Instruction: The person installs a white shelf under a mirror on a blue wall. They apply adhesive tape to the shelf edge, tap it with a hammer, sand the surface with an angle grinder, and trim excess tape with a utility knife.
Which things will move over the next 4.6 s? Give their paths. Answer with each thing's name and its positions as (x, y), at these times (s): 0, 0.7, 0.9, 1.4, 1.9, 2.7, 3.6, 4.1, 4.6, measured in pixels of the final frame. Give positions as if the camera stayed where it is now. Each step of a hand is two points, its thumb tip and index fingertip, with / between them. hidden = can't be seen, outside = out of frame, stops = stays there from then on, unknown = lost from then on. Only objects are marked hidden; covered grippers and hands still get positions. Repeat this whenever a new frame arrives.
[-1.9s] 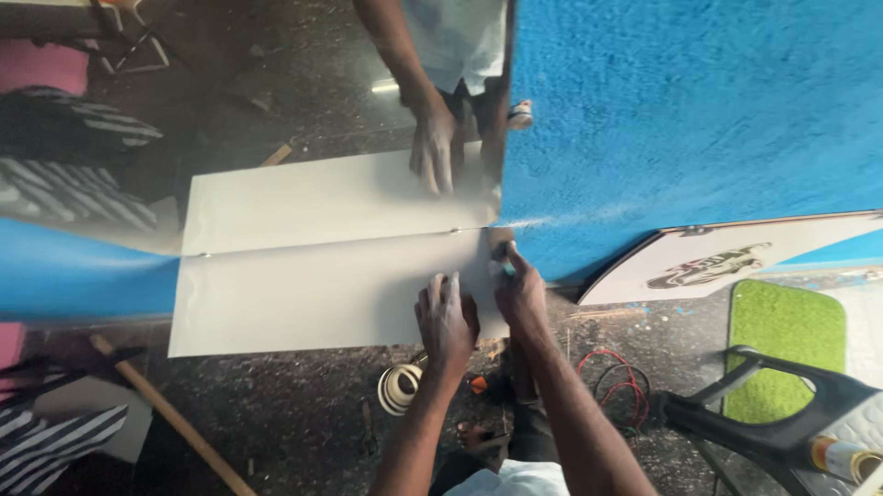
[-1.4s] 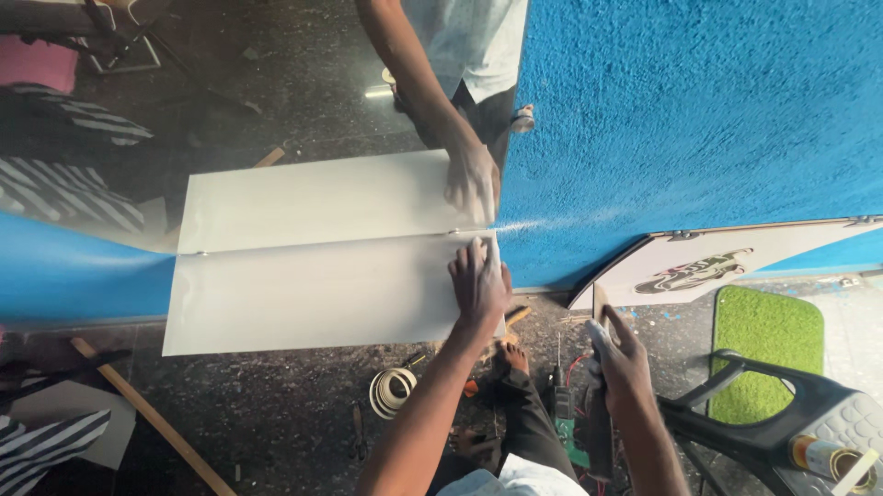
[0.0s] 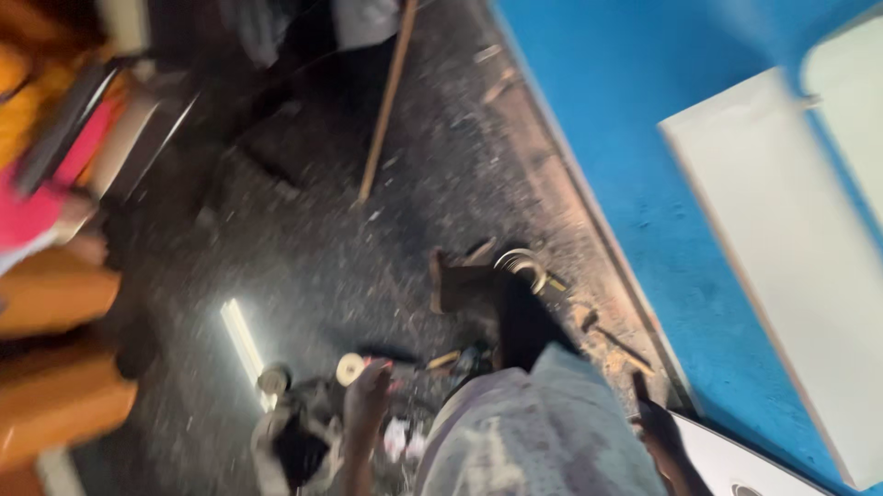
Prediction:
teal-bladed chisel with wooden handle: (642, 394) (490, 350) (435, 370) (444, 336) stops
coiled roll of cream edge tape: (520, 267) (520, 267) (520, 267) (520, 267) (520, 267) (500, 288) (512, 278) (505, 287) (516, 295)
strip of cream edge tape: hidden hidden hidden hidden hidden hidden (576, 292) (650, 274) (718, 292)
left hand: (391, 359)/(394, 354) (425, 200)/(426, 204) (423, 217)/(424, 224) (528, 276)/(524, 309) (513, 341)/(510, 360) (513, 301)/(504, 297) (552, 250)/(563, 242) (598, 163)/(599, 146) (654, 162)/(676, 135)
right hand: (618, 401)/(623, 376) (476, 360)/(494, 349) (429, 363)/(444, 367) (444, 333)/(453, 332) (506, 339)/(518, 345) (505, 300)/(505, 304) (587, 341)/(597, 343) (704, 429)/(723, 440) (807, 489)/outside

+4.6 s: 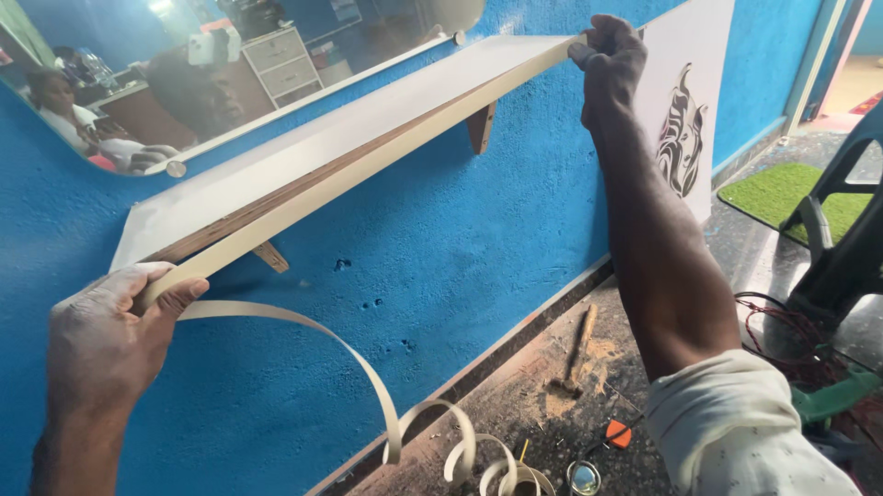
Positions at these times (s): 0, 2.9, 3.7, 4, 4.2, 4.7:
coiled roll of cream edge tape: (508, 479) outside outside outside outside outside
strip of cream edge tape: (370, 160) (619, 399) (570, 460) (584, 470) (605, 482) outside
left hand: (204, 284)/(173, 271) (504, 454)/(494, 439) (558, 485)/(549, 469) outside/(555, 494) outside outside
right hand: (563, 15)/outside (740, 374)/(736, 368) outside outside outside outside

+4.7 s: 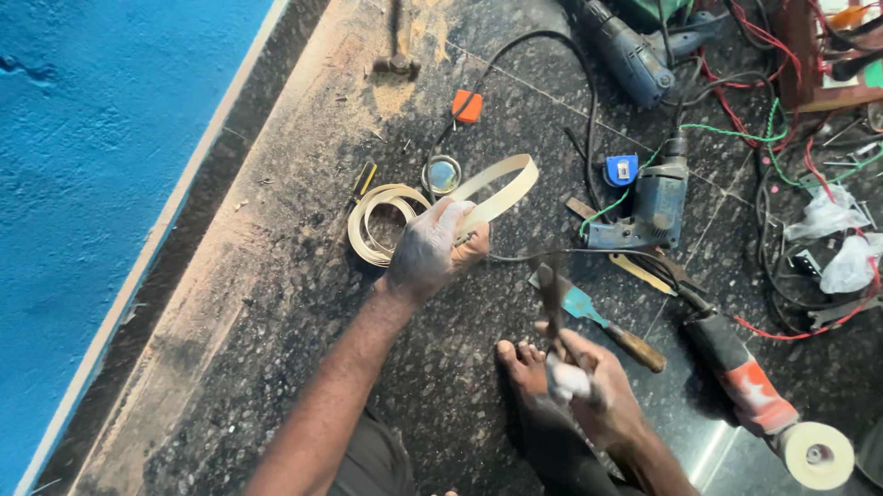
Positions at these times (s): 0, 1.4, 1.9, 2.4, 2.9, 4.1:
strip of cream edge tape: (519, 179) (536, 205) (535, 201) (519, 232) (512, 234) (361, 292)
rusty metal scissors: (555, 314) (499, 259) (494, 258) (627, 378) (708, 417) (708, 417)
left hand: (485, 228)/(472, 206) (496, 247)/(486, 232) (493, 250)/(482, 236) (495, 262)/(487, 250) (495, 251)/(511, 231) (433, 257)/(420, 259)
right hand: (563, 355)/(545, 334) (505, 313)/(504, 293) (501, 315)/(499, 297) (606, 419)/(631, 385) (522, 356)/(511, 331) (618, 252)/(599, 246)

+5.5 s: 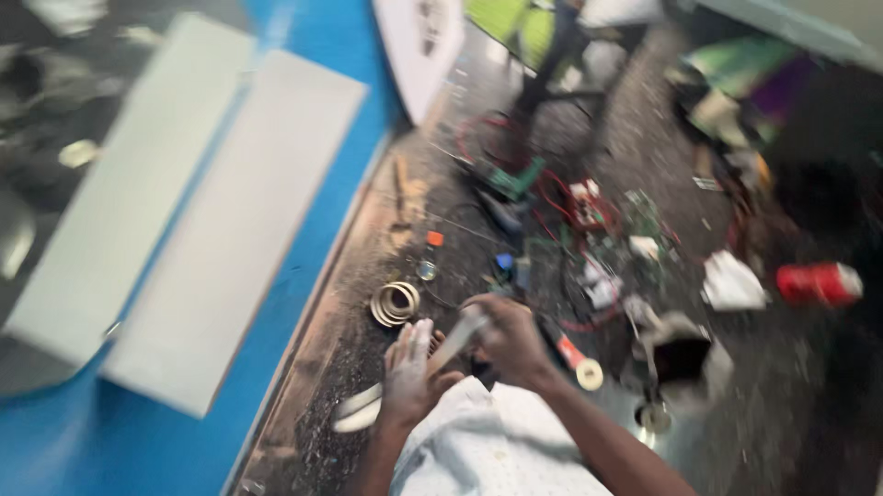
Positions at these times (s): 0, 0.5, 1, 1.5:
strip of cream edge tape: (393, 389) (368, 364) (444, 215) (517, 129)
left hand: (461, 375)/(431, 326) (423, 352)/(421, 349) (501, 193)/(499, 201) (590, 73)/(589, 86)
right hand: (479, 322)/(469, 313) (554, 312)/(546, 299) (729, 211)/(721, 209) (775, 61)/(763, 58)

